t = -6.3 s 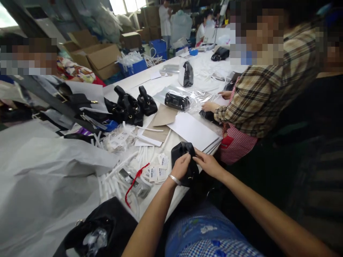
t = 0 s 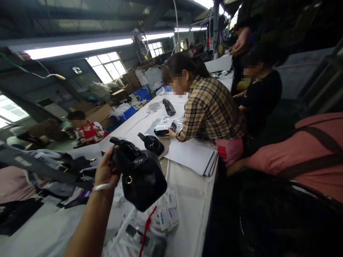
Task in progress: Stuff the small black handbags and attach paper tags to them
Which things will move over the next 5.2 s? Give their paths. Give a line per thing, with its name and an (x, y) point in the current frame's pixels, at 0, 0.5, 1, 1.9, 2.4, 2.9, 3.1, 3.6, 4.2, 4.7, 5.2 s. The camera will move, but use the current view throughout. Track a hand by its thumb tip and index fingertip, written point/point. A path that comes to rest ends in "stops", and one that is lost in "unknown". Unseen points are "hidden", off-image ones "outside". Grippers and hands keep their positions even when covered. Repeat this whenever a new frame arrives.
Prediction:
small black handbag: (141, 178) outside outside (187, 237) (187, 230) (188, 237) (185, 236) (183, 231) stops
left hand: (114, 147)/(117, 146) outside outside (179, 252)/(177, 241) (193, 244)/(190, 231) (167, 256)/(166, 243) (163, 227)/(165, 221) (175, 222)/(179, 215) (180, 228)/(180, 221) (178, 222)/(179, 224) (177, 225)/(179, 224)

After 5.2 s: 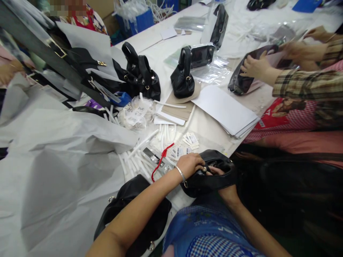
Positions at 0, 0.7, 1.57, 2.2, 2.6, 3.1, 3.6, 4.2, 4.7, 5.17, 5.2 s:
small black handbag: (209, 173) (209, 174) (201, 170) (226, 147) (221, 133) (217, 140) (207, 138) (213, 139) stops
left hand: (205, 168)/(205, 167) (207, 169)/(206, 169) (182, 219)/(189, 223) (191, 219)/(195, 212) (190, 167)/(192, 167) (194, 150)/(195, 150) (190, 136)/(189, 135) (187, 130)/(186, 131) (182, 129)/(183, 127) unknown
right hand: (208, 173)/(208, 166) (210, 175)/(208, 168) (212, 181)/(211, 175) (265, 133)/(258, 138) (236, 114)/(235, 122) (236, 122)/(229, 127) (237, 148)/(232, 144) (202, 155)/(195, 145) (182, 139)/(178, 133) (187, 130)/(184, 130) (188, 130)/(184, 130)

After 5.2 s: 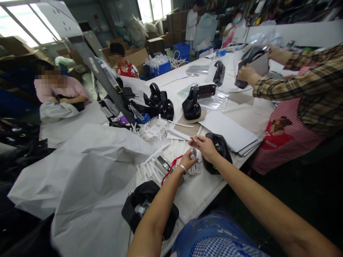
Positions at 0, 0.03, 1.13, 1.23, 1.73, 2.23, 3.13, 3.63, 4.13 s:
white paper tag: hidden hidden (217, 157) (234, 172) (228, 182) (227, 180) (222, 184) (226, 185) (225, 185)
white tag string: (191, 141) (191, 141) (210, 139) (219, 153) (222, 169) (221, 170) (218, 174) (223, 177) (223, 178)
right hand: (194, 138)/(192, 139) (194, 138)/(192, 139) (217, 144)/(213, 143) (223, 156)/(221, 155) (227, 171)/(223, 170) (227, 172)/(224, 172) (226, 187)/(228, 186) (228, 184)/(228, 180) (227, 187)/(224, 182)

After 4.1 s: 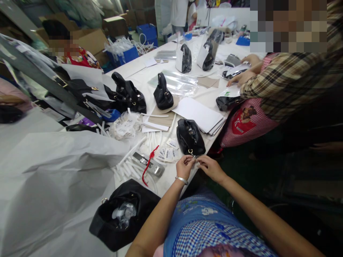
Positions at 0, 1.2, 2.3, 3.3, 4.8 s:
small black handbag: (190, 138) (190, 138) (190, 138) (195, 133) (194, 137)
white paper tag: (197, 164) (197, 162) (194, 161) (200, 155) (202, 164)
white tag string: (195, 158) (196, 157) (194, 157) (199, 150) (196, 155)
left hand: (194, 160)/(193, 158) (197, 159)/(197, 159) (197, 160)/(199, 159) (202, 152)/(196, 150) (198, 153)/(194, 154)
right hand: (199, 165)/(196, 162) (200, 158)/(199, 156) (198, 158)/(197, 158) (205, 147)/(203, 148) (256, 179)/(253, 179)

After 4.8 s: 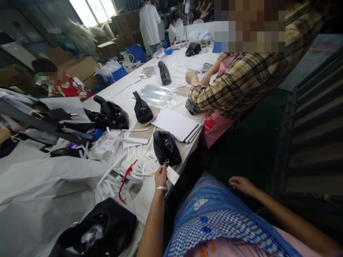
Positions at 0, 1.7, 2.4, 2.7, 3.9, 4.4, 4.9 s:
small black handbag: (166, 148) (167, 146) (168, 148) (168, 147) (167, 141) (166, 145) (164, 147)
white paper tag: (173, 175) (164, 143) (166, 144) (166, 146) (167, 146) (166, 144) (163, 149)
left hand: (166, 165)/(167, 165) (159, 144)/(160, 147) unknown
right hand: (229, 184)/(228, 184) (166, 142)/(164, 141) (169, 144)/(163, 142) (173, 147)/(164, 140) (172, 142)/(167, 143) (170, 144)/(165, 144) (168, 150)/(161, 150)

